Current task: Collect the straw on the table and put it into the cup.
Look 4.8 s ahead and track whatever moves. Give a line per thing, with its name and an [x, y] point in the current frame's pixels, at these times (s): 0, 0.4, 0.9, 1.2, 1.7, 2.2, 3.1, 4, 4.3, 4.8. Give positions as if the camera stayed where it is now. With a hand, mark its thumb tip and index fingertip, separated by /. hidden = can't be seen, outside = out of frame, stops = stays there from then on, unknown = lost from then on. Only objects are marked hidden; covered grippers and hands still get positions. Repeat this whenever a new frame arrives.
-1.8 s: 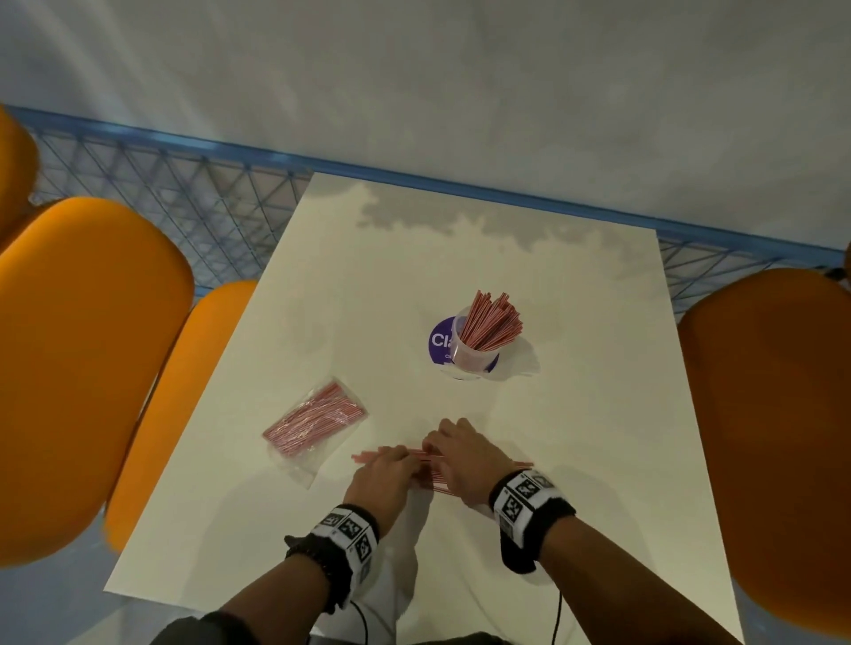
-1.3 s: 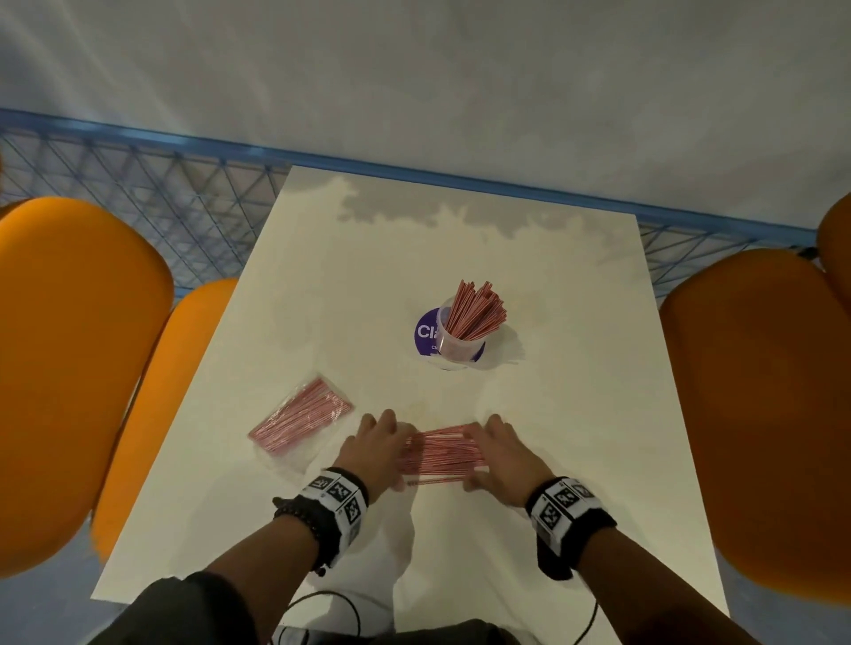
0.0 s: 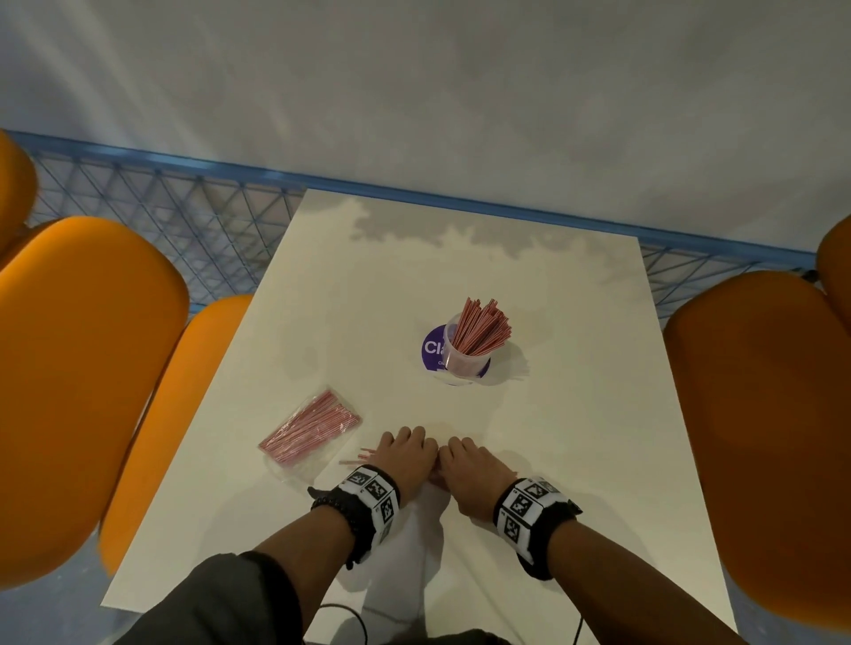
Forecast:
large bunch of red straws: [436, 471] [450, 453] [470, 429] [552, 329] [495, 326] [463, 389] [493, 367] hidden hidden hidden
left hand: [414, 462]/[422, 446] [451, 456]/[449, 441] [460, 440]/[443, 424] [429, 326]/[446, 358] [467, 367]/[515, 381] [462, 369]/[510, 384] [462, 352]/[448, 364] [499, 356]/[472, 307] [466, 351]/[442, 298] [347, 507]/[355, 505]
right hand: [456, 482]/[446, 457] [458, 451]/[464, 438] [476, 429]/[495, 432] [517, 320]/[534, 377] [445, 309]/[475, 377] [448, 309]/[479, 373] [507, 317]/[522, 356] [464, 302]/[471, 306] [519, 327]/[527, 334] [497, 482]/[513, 479]

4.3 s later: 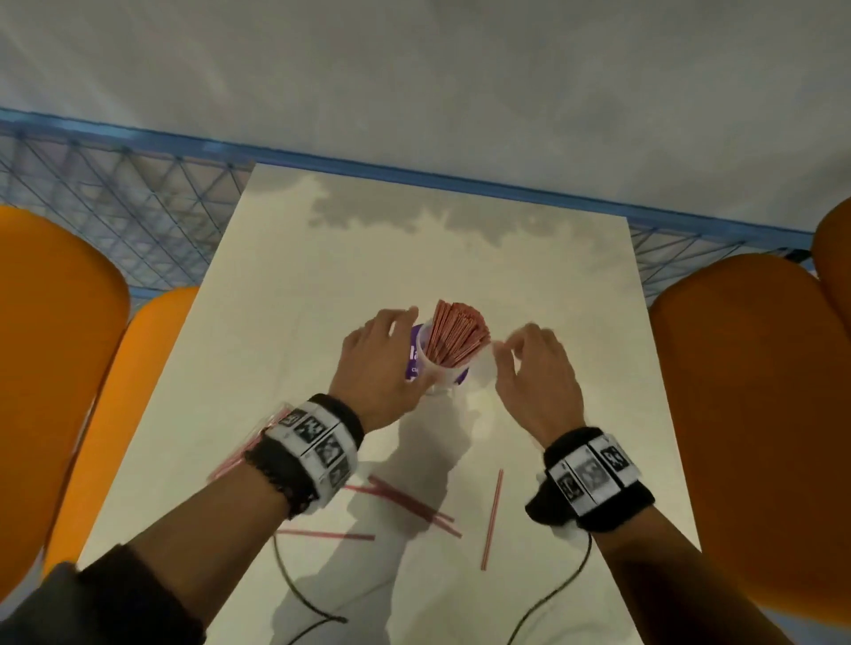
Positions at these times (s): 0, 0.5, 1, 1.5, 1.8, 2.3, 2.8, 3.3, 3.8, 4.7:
small bunch of red straws: [408, 503] [408, 503] [393, 497] [385, 503] [380, 506] [372, 511] [408, 482] [454, 460] [421, 429] [473, 342]
left hand: [441, 371]/[412, 307] [311, 548]/[320, 545] [347, 531]/[348, 476] [370, 505]/[370, 486] [363, 508]/[368, 494] [343, 513]/[345, 501] [347, 527]/[344, 510] [392, 471]/[389, 491] [412, 371]/[456, 373] [429, 364]/[417, 334]
right hand: [501, 342]/[510, 347] [477, 502]/[495, 496] [403, 523]/[421, 481] [401, 515]/[398, 491] [401, 529]/[390, 496] [398, 525]/[393, 514] [418, 503]/[421, 481] [434, 393]/[460, 441] [400, 341]/[439, 434] [498, 314]/[501, 334]

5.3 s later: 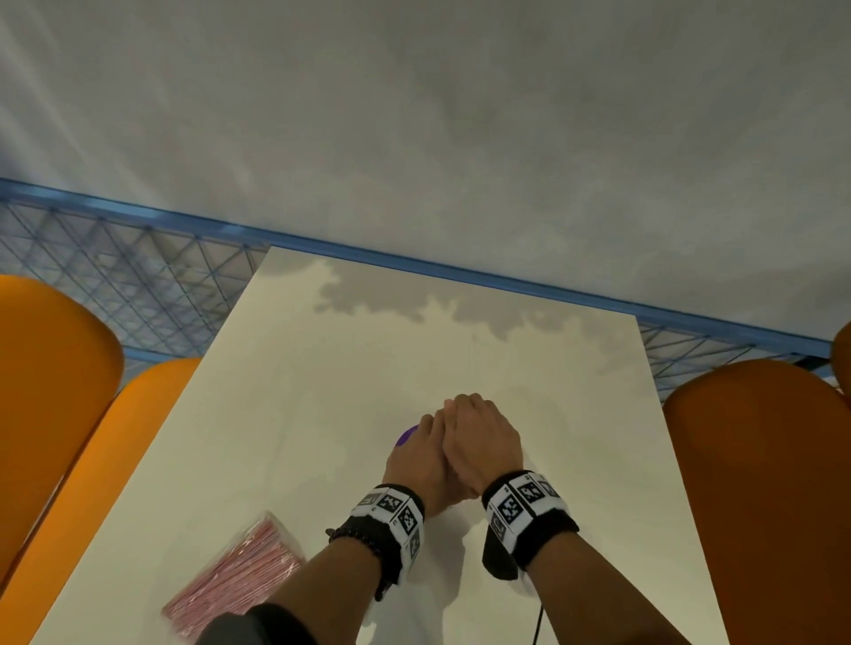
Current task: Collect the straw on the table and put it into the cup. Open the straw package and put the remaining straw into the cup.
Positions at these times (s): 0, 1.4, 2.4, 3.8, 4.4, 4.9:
clear plastic straw bag: [234, 579] [258, 583] [422, 552] [498, 586] outside [345, 466]
thick bundle of red straws: [234, 580] [254, 578] [422, 562] outside outside [227, 537]
left hand: [484, 479]/[454, 406] [240, 612]/[190, 638] [329, 581]/[307, 590] outside outside [177, 517]/[342, 456]
right hand: [450, 409]/[452, 416] [272, 629]/[303, 594] [428, 561]/[432, 532] [773, 372]/[718, 408] [434, 587]/[465, 616] [437, 368]/[446, 441]

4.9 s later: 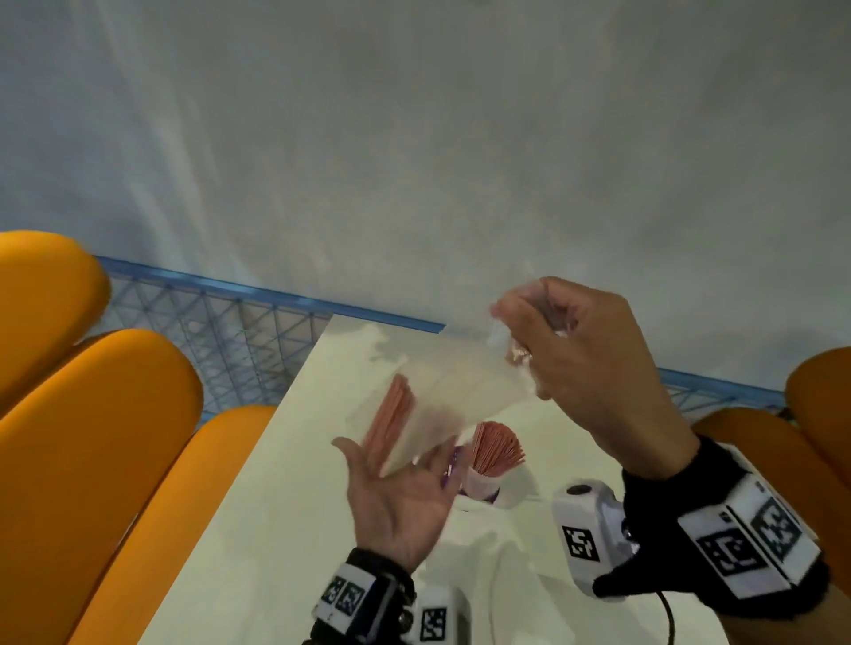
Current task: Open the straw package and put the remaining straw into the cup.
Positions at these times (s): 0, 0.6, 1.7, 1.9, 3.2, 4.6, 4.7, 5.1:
clear plastic straw bag: [441, 396] [459, 461] [505, 428] [503, 426] [464, 625] hidden hidden hidden
thick bundle of red straws: [387, 424] [437, 415] [527, 500] [524, 500] [576, 587] [519, 467] [507, 449] hidden
left hand: [348, 428]/[429, 410] [407, 299]/[423, 364] [563, 309]/[557, 344] [571, 358]/[567, 395] [420, 584]/[391, 564] [491, 511]/[471, 477] [495, 489]/[466, 437] [519, 485]/[486, 434]
right hand: [505, 299]/[506, 329] [504, 485]/[491, 498] [497, 481]/[466, 455] [499, 477]/[473, 457] [589, 553]/[593, 592] [527, 423]/[543, 447] [515, 404]/[530, 423] [484, 421]/[502, 424]

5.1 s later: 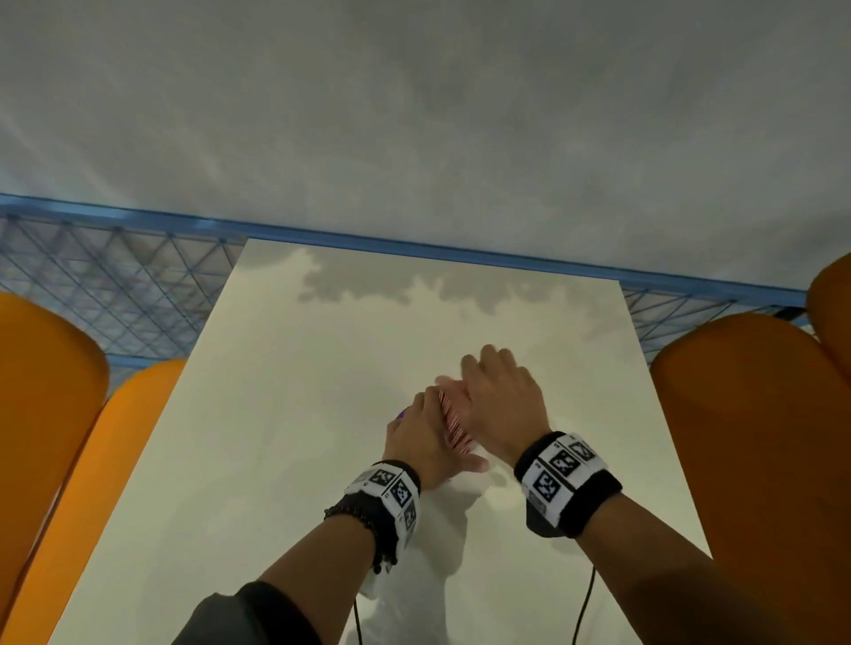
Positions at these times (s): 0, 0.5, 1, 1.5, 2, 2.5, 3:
clear plastic straw bag: hidden hidden hidden [294, 561] [294, 561] outside [352, 510]
left hand: [494, 464]/[452, 394] [478, 448]/[453, 395] [483, 448]/[447, 380] [477, 445]/[445, 391] [325, 568]/[287, 610] outside [329, 471]/[315, 465]
right hand: [445, 388]/[470, 389] [447, 386]/[440, 370] [430, 379]/[436, 373] [440, 391]/[440, 388] [447, 521]/[459, 533] [373, 617]/[385, 628] [364, 477]/[379, 481]

